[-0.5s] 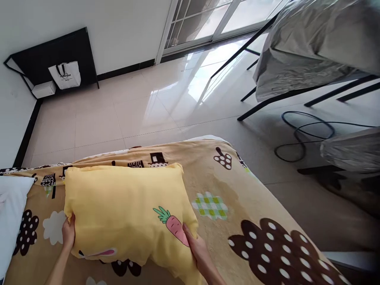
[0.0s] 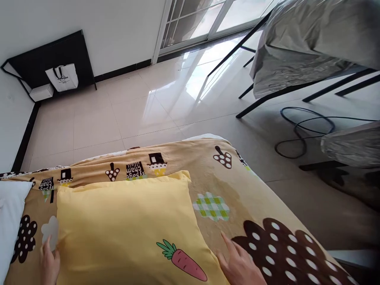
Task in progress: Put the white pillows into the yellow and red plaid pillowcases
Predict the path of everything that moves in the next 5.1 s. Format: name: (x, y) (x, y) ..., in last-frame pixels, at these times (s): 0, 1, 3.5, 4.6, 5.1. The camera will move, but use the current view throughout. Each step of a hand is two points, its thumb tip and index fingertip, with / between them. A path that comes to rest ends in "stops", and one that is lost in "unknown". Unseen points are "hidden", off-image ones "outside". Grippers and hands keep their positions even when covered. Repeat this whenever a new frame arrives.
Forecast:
left hand: (59, 241)/(55, 235) (100, 194)/(99, 187) (65, 232)/(60, 224) unknown
right hand: (215, 244)/(214, 230) (119, 191)/(118, 185) unknown

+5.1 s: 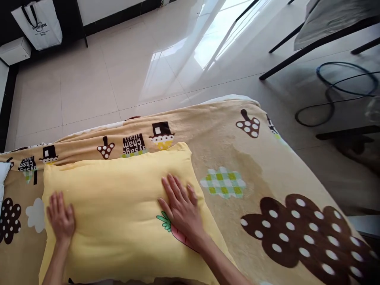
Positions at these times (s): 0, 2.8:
yellow pillowcase with carrot print: (125, 218) (136, 219)
left hand: (70, 204)/(62, 192) (74, 243)/(60, 232)
right hand: (158, 197)/(160, 178) (186, 226)/(182, 216)

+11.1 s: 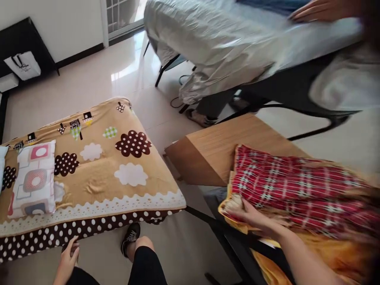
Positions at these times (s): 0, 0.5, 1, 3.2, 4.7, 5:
red plaid pillowcase: (297, 190) hidden hidden (67, 186) (85, 178) (79, 174)
white pillow with pink and gray squares: (34, 179) (34, 179) (34, 181) (14, 191) stops
left hand: (78, 249)/(78, 239) (41, 262)/(42, 265) (41, 205)/(48, 207) (12, 198)/(15, 196) (39, 210)/(37, 212) (45, 203)/(46, 200)

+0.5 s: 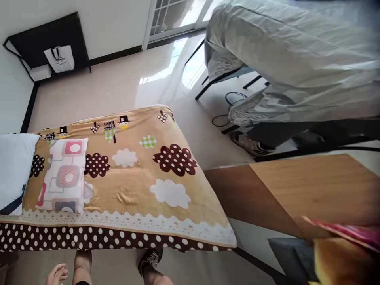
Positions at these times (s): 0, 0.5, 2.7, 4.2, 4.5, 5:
red plaid pillowcase: hidden hidden (107, 194) (110, 181) stops
white pillow with pink and gray squares: (64, 176) (63, 175) (39, 179) stops
left hand: (67, 264)/(67, 266) (68, 201)/(73, 204) (42, 188)/(45, 186) (63, 204)/(60, 206) (70, 199)/(70, 196) (93, 197)/(97, 185)

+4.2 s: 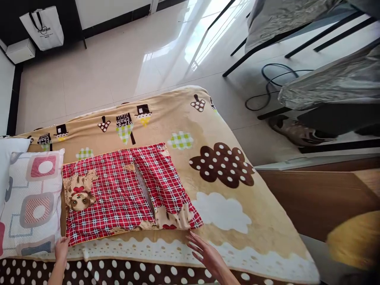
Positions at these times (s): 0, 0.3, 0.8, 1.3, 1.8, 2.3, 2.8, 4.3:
red plaid pillowcase: (126, 192) (126, 193) (124, 193) (124, 194) (124, 192) (126, 193) (127, 178) (129, 180)
left hand: (69, 234)/(66, 237) (79, 227)/(78, 222) (110, 223)/(112, 205) (73, 201)/(72, 198) (75, 182)/(75, 180) (70, 170)/(65, 169) (67, 152)/(60, 150) (86, 197)/(80, 188)
right hand: (191, 232)/(189, 233) (183, 219)/(186, 221) (145, 202)/(141, 198) (149, 207)/(144, 202) (137, 173)/(133, 168) unknown

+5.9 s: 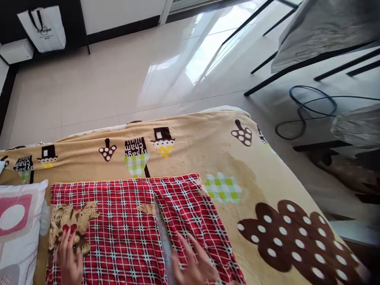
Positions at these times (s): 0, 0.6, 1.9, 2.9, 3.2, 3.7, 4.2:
right hand: (167, 245)/(173, 229) (144, 192)/(144, 177) (245, 268)/(255, 250) (115, 185)/(111, 172) (143, 180)/(143, 165) (192, 216)/(191, 198) outside/(245, 266)

